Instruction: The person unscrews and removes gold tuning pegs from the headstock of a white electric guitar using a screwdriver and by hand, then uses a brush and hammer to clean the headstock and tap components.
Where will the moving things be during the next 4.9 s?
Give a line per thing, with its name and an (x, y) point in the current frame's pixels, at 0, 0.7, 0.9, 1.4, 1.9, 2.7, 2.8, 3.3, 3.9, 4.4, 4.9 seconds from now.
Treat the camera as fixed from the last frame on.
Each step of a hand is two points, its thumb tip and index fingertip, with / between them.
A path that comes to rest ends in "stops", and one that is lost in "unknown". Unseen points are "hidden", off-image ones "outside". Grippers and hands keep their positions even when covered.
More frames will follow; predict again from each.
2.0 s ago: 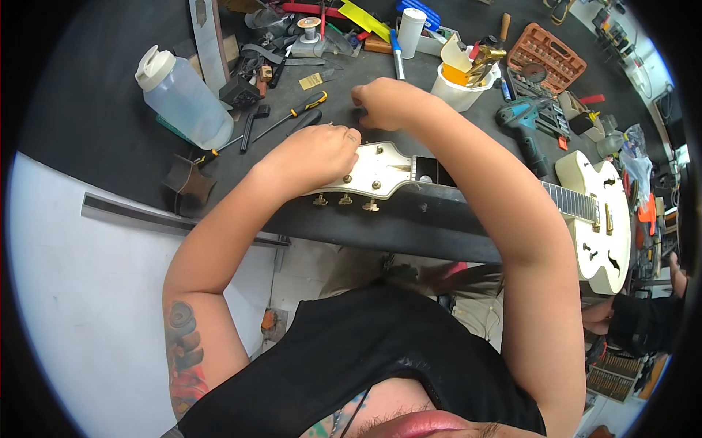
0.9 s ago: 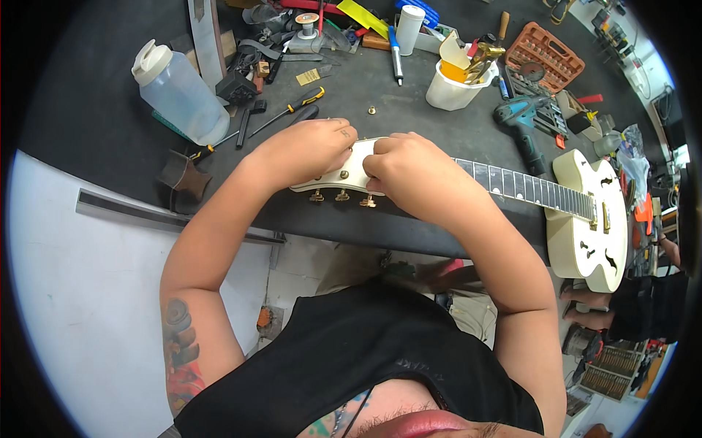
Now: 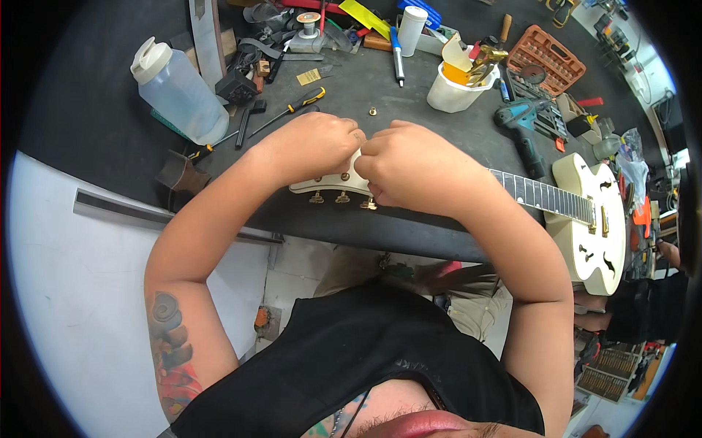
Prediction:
small gold tuner bushings: (373, 112) (373, 112) (373, 112) (373, 112) (373, 112) hidden hidden hidden (339, 99) (352, 99) hidden
left hand: (345, 157)/(344, 148) (346, 154)/(341, 146) (342, 143)/(337, 135) (314, 142)/(321, 134) (316, 181)/(311, 169) (333, 117)/(328, 103) (336, 124)/(330, 111) (324, 122)/(325, 118) (334, 77)/(351, 83) (360, 83)/(365, 89) (459, 41)/(454, 42)
right hand: (382, 182)/(381, 173) (371, 116)/(371, 109) (366, 119)/(365, 112) (347, 181)/(360, 170) (346, 184)/(344, 172) (363, 107)/(373, 91) (358, 122)/(363, 106) (374, 108)/(379, 98) (372, 74)/(376, 75) (405, 81)/(409, 76) (411, 299)/(414, 293)

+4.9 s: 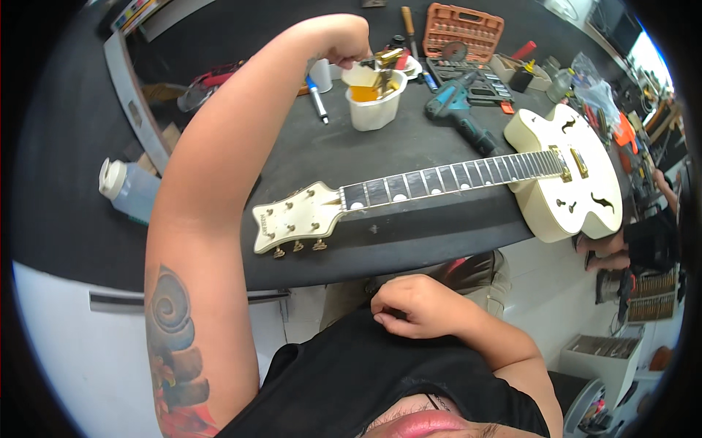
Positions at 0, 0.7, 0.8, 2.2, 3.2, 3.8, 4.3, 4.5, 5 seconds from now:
white electric guitar: (507, 169) (507, 169) (507, 169) (507, 169) (479, 174) stops
black-handled socket screwdriver: (241, 210) (241, 210) (241, 210) (220, 211) (255, 247) (305, 244) (289, 231) (292, 208) (274, 227)
left hand: (360, 59)/(356, 62) (342, 58)/(344, 45) (297, 140)/(299, 127) (226, 218)/(220, 214) (258, 279)/(260, 278) (287, 273)/(292, 273) (284, 264)/(288, 266) (285, 241)/(288, 244) (268, 250)/(276, 256)
right hand: (384, 317)/(384, 311) (409, 307)/(411, 301) (414, 300)/(416, 296) (356, 239)/(336, 225) (359, 239)/(344, 230) stops

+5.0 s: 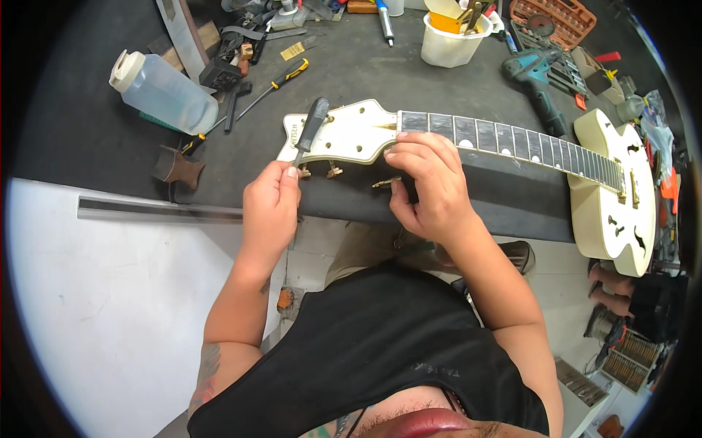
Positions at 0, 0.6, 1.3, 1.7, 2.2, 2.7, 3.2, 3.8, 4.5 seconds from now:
white electric guitar: (558, 153) (558, 153) (558, 153) (559, 152) (559, 155) (561, 146) (569, 139) (569, 143) (562, 146)
black-handled socket screwdriver: (305, 142) (278, 122) (276, 121) (266, 128) (252, 132) (257, 123) (252, 131) stops
bunch of gold tuning pegs: (335, 171) (335, 171) (335, 171) (335, 171) (335, 171) (335, 171) (347, 139) (373, 176) (367, 169)
left hand: (291, 165)/(299, 175) (274, 158)/(284, 168) (268, 154)/(277, 161) (269, 163)/(275, 173) (242, 144)/(241, 145) (255, 143)/(251, 128) (393, 162)/(363, 101) (394, 192)/(379, 172) (378, 193)/(379, 178)

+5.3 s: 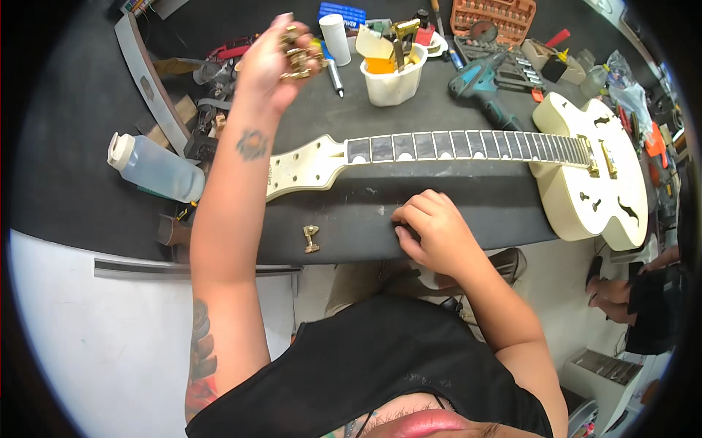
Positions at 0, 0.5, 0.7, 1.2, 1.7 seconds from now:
bunch of gold tuning pegs: (297, 53) (386, 22) (388, 25) hidden hidden
left hand: (293, 16)/(306, 31) outside/(387, 5) (397, 6)/(387, 10) (360, 3)/(353, 8) (323, 246)/(324, 227)

